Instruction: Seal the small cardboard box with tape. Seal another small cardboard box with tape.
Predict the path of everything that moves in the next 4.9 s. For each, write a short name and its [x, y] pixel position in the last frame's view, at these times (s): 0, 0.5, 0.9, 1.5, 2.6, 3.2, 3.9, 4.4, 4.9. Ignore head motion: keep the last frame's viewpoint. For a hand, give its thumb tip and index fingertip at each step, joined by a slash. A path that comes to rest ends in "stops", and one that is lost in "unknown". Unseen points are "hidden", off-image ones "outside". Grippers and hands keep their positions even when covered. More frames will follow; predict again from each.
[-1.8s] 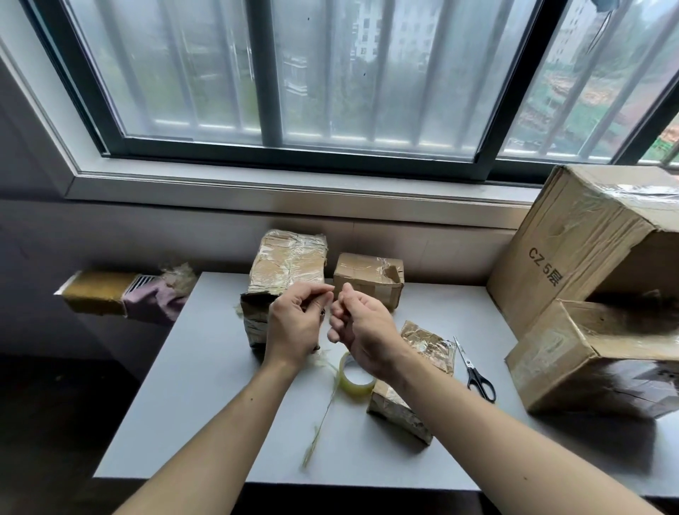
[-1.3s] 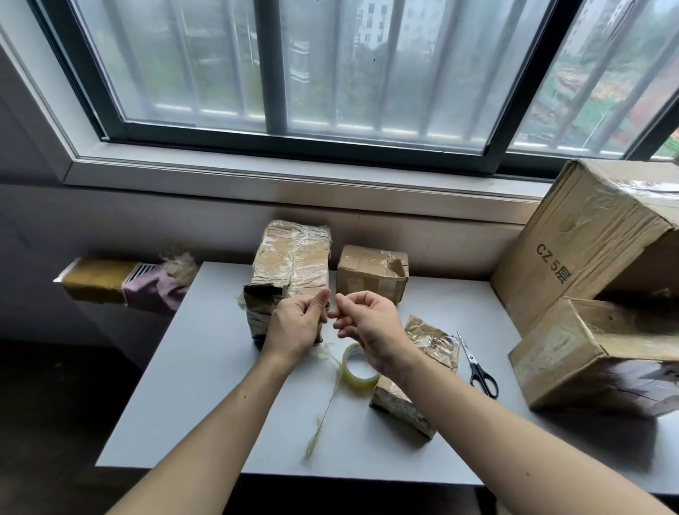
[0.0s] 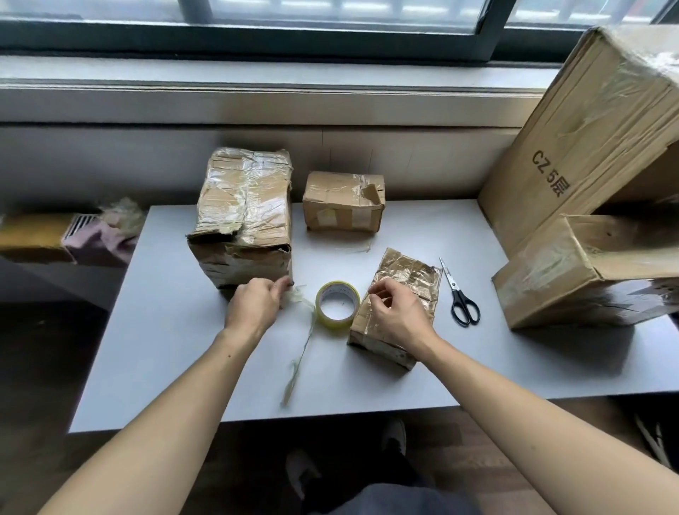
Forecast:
small taped cardboard box: [395, 308] [395, 308] [395, 308] [397, 307] [417, 229] [414, 207] [456, 209] [476, 218] [476, 218]
left hand: [286, 278]/[282, 302] [265, 306]/[281, 295] [323, 283]/[328, 275] [415, 278]/[380, 276] [441, 232]/[431, 233] [419, 215]/[419, 213] [465, 197]/[461, 208] [434, 193]/[434, 205] [351, 214]/[354, 222]
right hand: [374, 295]/[369, 297] [382, 292]/[374, 294] [393, 283]/[384, 282] [421, 305]/[438, 273] [432, 240]/[446, 215] [454, 205]/[438, 212] [494, 242]/[483, 252] [466, 228]/[459, 237] [365, 249]/[368, 251]

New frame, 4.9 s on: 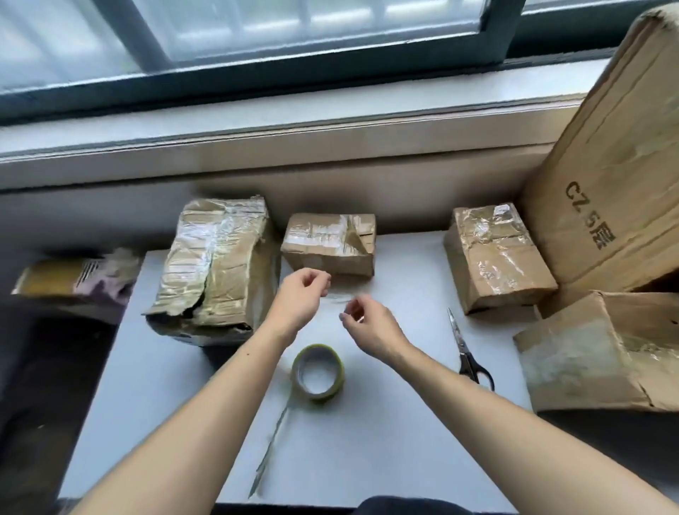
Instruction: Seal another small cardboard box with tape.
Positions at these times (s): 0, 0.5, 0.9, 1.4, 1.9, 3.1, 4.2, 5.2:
roll of yellowish clear tape: [317, 373] [355, 325] [489, 244] [498, 247] stops
small cardboard box with torn flap: [330, 245] [330, 245] [330, 245] [332, 247] [370, 256] [348, 336] [371, 366] [370, 384]
left hand: [325, 275]/[330, 282] [326, 285]/[332, 289] [370, 250]/[365, 249] [373, 254]/[367, 254] [349, 259]/[354, 250] [313, 345]/[314, 338] [324, 350]/[323, 333] [344, 354]/[339, 369]
right hand: [344, 314]/[348, 316] [379, 322]/[374, 317] [491, 254]/[514, 246] [514, 249]/[523, 247] [391, 233]/[416, 233] [322, 365]/[364, 326] [374, 398]/[385, 337] [358, 419]/[355, 344]

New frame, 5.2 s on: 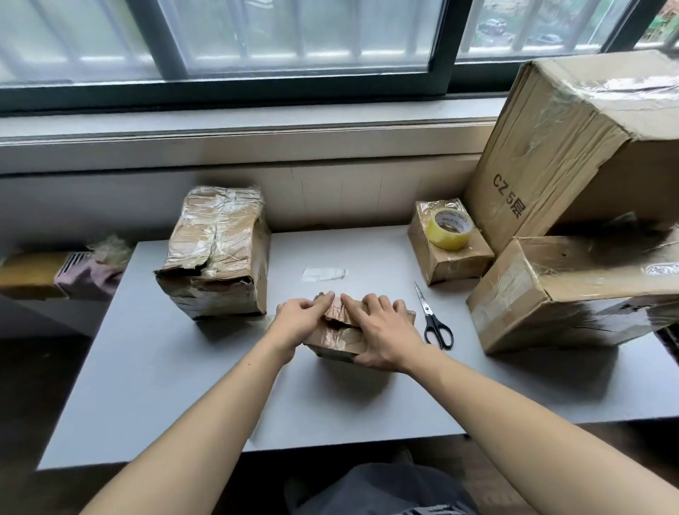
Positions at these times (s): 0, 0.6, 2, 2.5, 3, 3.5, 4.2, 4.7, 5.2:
small cardboard box with torn flap: [354, 331] [351, 337] [354, 349] [364, 358] [366, 356] [367, 355] [362, 356] [360, 344] [350, 337]
left hand: [336, 294]/[331, 314] [335, 312]/[331, 312] [324, 325]/[306, 345] [336, 344]/[327, 340] [353, 363]/[351, 345] [351, 365]/[350, 340] [338, 330]/[329, 322] [340, 339]/[325, 298] [330, 352]/[328, 301]
right hand: [347, 354]/[343, 293] [342, 353]/[346, 296] [346, 339]/[350, 318] [351, 345]/[349, 313] [354, 331]/[348, 323] [363, 329]/[351, 315] [347, 386]/[356, 313] [363, 368]/[345, 307] [364, 350]/[361, 302]

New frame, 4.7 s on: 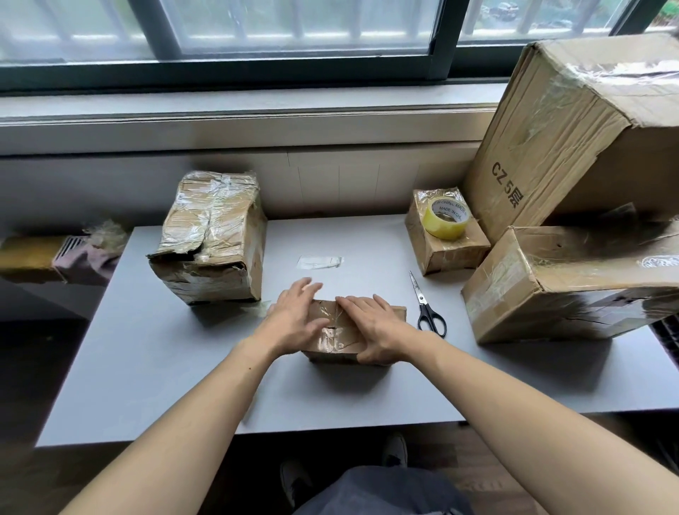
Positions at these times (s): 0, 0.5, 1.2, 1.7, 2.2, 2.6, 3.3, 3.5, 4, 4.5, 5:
roll of yellowish clear tape: [446, 218] [446, 218] [446, 218] [454, 207] [389, 200] [333, 256] [373, 253] [383, 256] [361, 250] [329, 270] [344, 279]
left hand: [332, 326]/[318, 285] [321, 339]/[321, 289] [345, 285]/[343, 276] [374, 244]/[370, 236] [350, 237]/[348, 230] [304, 268]/[311, 245] [334, 266]/[333, 262] [340, 265]/[340, 263] [328, 253]/[330, 249] [301, 245]/[297, 234] [305, 257]/[316, 223]
right hand: [354, 355]/[338, 295] [356, 337]/[355, 290] [379, 278]/[381, 267] [426, 223]/[438, 209] [384, 223]/[381, 220] [340, 276]/[338, 268] [396, 261]/[368, 255] [405, 258]/[376, 256] [378, 238]/[365, 248] [342, 238]/[326, 262] [360, 244]/[349, 278]

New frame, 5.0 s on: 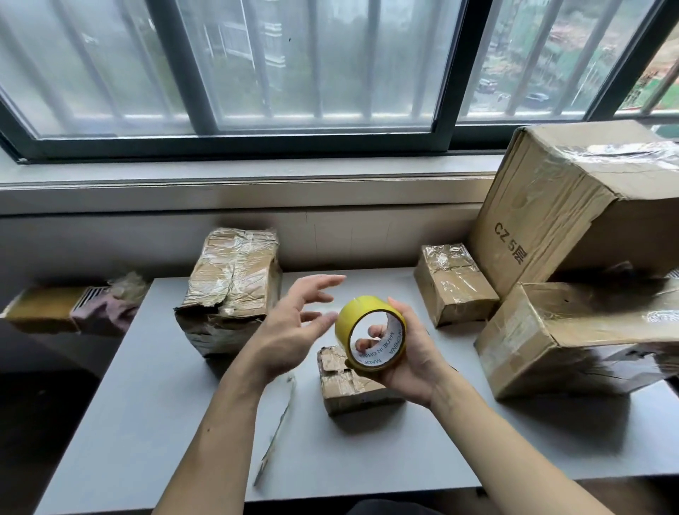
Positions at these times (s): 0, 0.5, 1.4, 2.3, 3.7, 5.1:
roll of yellowish clear tape: [370, 333] [371, 338] [381, 349] [345, 357] [352, 357] [382, 351]
left hand: [333, 312]/[345, 281] [348, 297]/[349, 302] [326, 309]/[324, 313] [302, 375]/[304, 385] [353, 400]/[334, 338] [355, 340]/[350, 347]
right hand: [383, 300]/[373, 332] [389, 295]/[368, 319] [362, 335]/[394, 353] [323, 346]/[354, 351] [346, 331]/[366, 350] [366, 332]/[385, 346]

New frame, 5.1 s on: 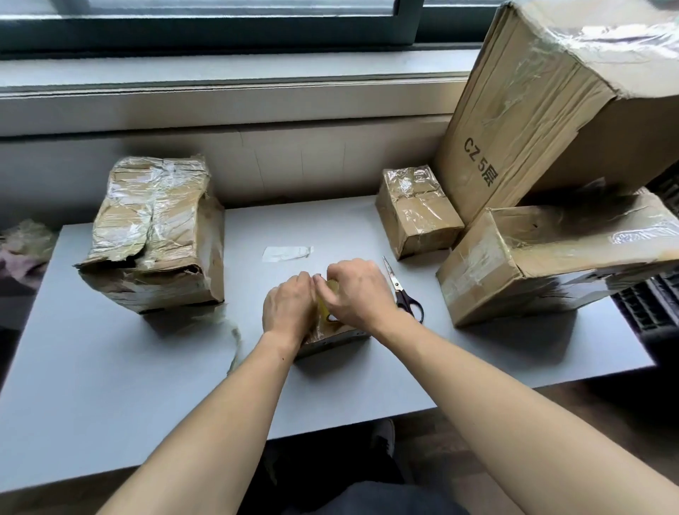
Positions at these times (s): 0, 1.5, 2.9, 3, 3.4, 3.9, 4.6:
roll of yellowish clear tape: [333, 301] [366, 306] [390, 315] [394, 300] [342, 280] [328, 275] [372, 281]
small cardboard box with torn flap: [327, 324] [315, 328] [311, 328] [319, 323] [336, 314] [326, 316] [329, 316]
left hand: [309, 283]/[305, 291] [334, 273]/[322, 290] [371, 344]/[368, 296] [369, 334]/[365, 285] [317, 324]/[318, 257] [317, 326]/[304, 266] [338, 248]/[329, 265]
right hand: [318, 276]/[340, 291] [353, 270]/[383, 287] [394, 272]/[408, 304] [401, 257]/[420, 286] [344, 226]/[376, 255] [312, 216]/[353, 244] [362, 227]/[393, 256]

